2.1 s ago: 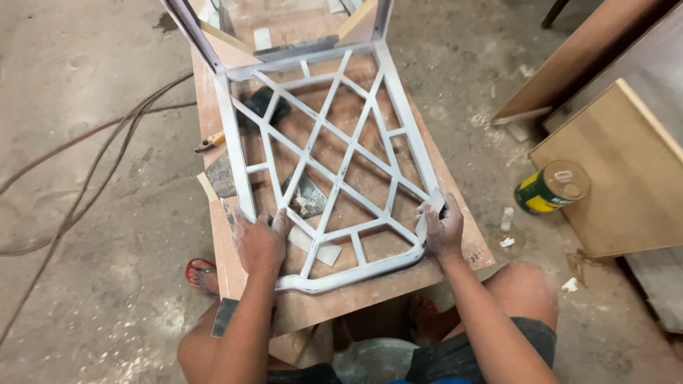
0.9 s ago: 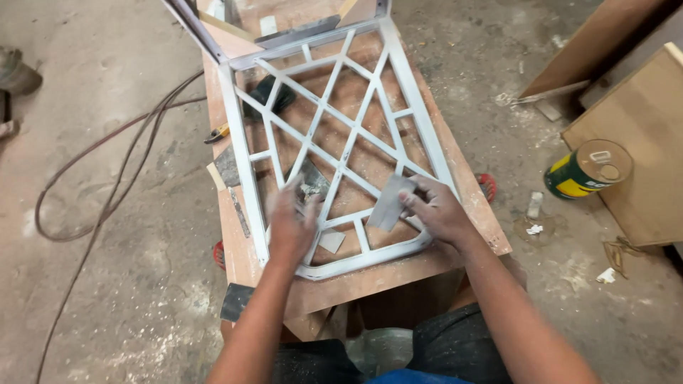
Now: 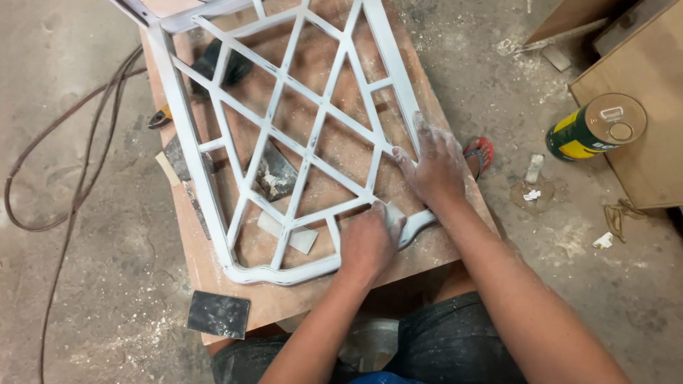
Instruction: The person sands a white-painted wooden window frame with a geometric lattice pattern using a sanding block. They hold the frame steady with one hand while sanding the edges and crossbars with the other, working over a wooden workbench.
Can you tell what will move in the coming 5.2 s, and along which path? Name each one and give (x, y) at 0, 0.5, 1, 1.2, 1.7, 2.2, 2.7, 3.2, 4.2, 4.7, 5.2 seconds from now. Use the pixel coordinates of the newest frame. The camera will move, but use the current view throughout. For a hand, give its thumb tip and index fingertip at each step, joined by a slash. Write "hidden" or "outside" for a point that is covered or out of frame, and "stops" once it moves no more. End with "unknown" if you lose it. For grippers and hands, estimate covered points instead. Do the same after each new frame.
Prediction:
folded grey sandpaper piece: (392, 218) (397, 221) (394, 220) (372, 201) (385, 209) (365, 194) (363, 181) (360, 195) (360, 189) (369, 190) (360, 189)
left hand: (399, 221)/(381, 208) (404, 225)/(386, 220) (404, 222)/(385, 221) (385, 207)/(361, 196) (391, 216)/(381, 196) (373, 209)/(357, 176) (370, 184)/(352, 158) (354, 216)/(355, 187) (359, 197)/(354, 196) (369, 204)/(366, 203) (355, 207)/(349, 202)

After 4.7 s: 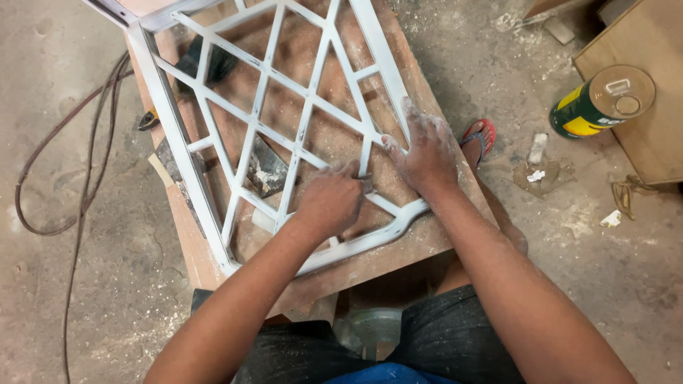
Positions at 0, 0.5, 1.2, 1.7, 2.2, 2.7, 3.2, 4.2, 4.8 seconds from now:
left hand: (360, 196)/(357, 195) (344, 200)/(339, 195) (360, 178)/(364, 189) (351, 193)/(350, 194) (327, 218)/(329, 204) (373, 180)/(372, 175) (389, 174)/(385, 174) (392, 165)/(389, 166) (373, 181)/(372, 183)

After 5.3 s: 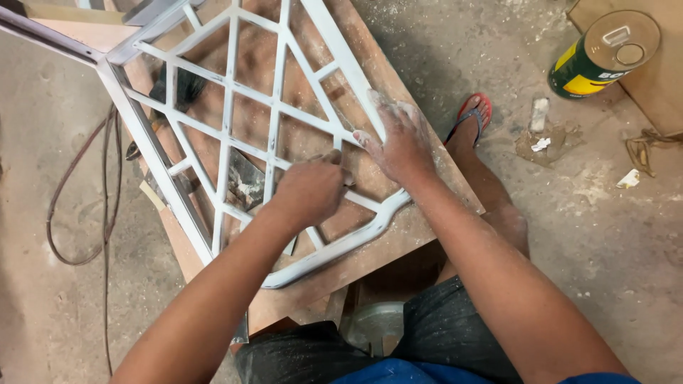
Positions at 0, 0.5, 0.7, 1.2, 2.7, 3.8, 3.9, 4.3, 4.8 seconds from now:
folded grey sandpaper piece: (344, 176) (342, 184) (346, 183) (329, 165) (338, 173) (345, 174) (346, 175) (351, 170) (333, 167)
left hand: (342, 192)/(337, 191) (343, 197)/(335, 193) (351, 195)/(340, 192) (330, 185)/(324, 160) (344, 171)/(322, 189) (350, 174)/(326, 181) (353, 172)/(325, 186) (351, 169)/(332, 182) (324, 161)/(310, 179)
right hand: (362, 141)/(376, 105) (360, 143)/(375, 105) (359, 141)/(375, 101) (358, 141)/(376, 99) (376, 131)/(383, 97) stops

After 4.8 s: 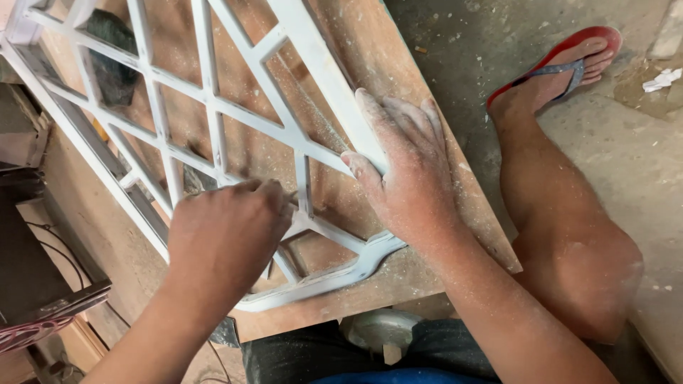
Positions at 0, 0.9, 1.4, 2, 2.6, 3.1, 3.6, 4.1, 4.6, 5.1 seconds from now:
folded grey sandpaper piece: (290, 203) (315, 221) (328, 231) (321, 240) (259, 321) (262, 340) (211, 315) (348, 169) (337, 154) (301, 149)
left hand: (273, 198)/(257, 224) (282, 212)/(285, 248) (307, 258)/(324, 214) (324, 266)/(316, 212) (264, 348)/(251, 302) (270, 359)/(257, 344) (246, 369)/(225, 307) (140, 224)/(114, 202) (147, 222)/(120, 200) (161, 214)/(117, 199)
right hand: (348, 156)/(363, 94) (347, 156)/(361, 94) (348, 156)/(360, 96) (345, 154)/(356, 95) (344, 153)/(353, 97) (341, 210)/(358, 151) (324, 291)/(319, 240) (361, 178)/(358, 171) (357, 168)/(349, 152) (309, 167)/(308, 150)

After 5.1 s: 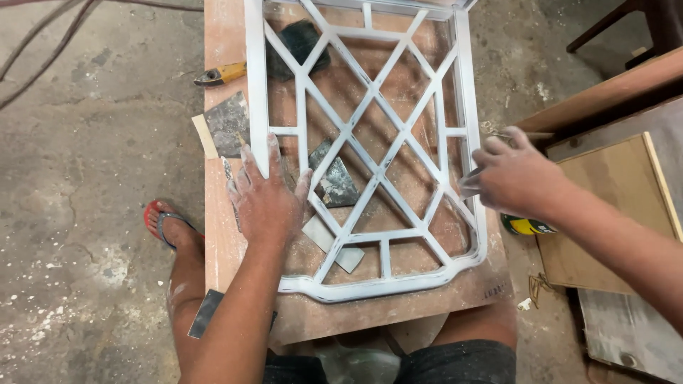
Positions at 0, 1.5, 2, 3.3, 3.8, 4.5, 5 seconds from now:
folded grey sandpaper piece: (470, 183) (447, 189) (501, 156) (444, 197) (436, 195) (475, 203) (444, 191)
left hand: (308, 172)/(270, 136) (312, 168)/(278, 158) (308, 169)/(275, 153) (314, 170)/(283, 163) (315, 168)/(287, 168) stops
right hand: (482, 193)/(461, 187) (461, 210)/(462, 205) (510, 171)/(507, 178) (440, 217)/(432, 207) (436, 218)/(430, 201) (460, 203)/(466, 193) (421, 211)/(435, 186)

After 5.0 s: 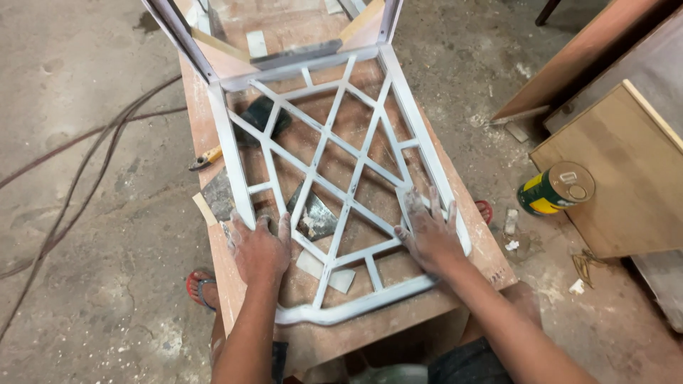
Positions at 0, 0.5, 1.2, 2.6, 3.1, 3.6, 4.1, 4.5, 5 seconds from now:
folded grey sandpaper piece: (409, 203) (404, 190) (407, 200) (407, 202) (406, 203) (421, 251) (427, 317) (419, 251) (409, 221)
left hand: (285, 214)/(268, 219) (286, 213)/(268, 219) (286, 216)/(268, 222) (288, 216)/(270, 224) (285, 218)/(269, 224) (289, 214)/(261, 205) (421, 321)/(419, 317) (410, 275)/(435, 234) (432, 252)/(417, 216)
right hand: (391, 226)/(403, 201) (389, 207)/(400, 181) (388, 221)/(403, 195) (389, 230)/(407, 195) (383, 243)/(404, 198) (425, 276)/(421, 260) (436, 319)/(433, 314) (470, 206)/(463, 199) (425, 189)/(435, 178)

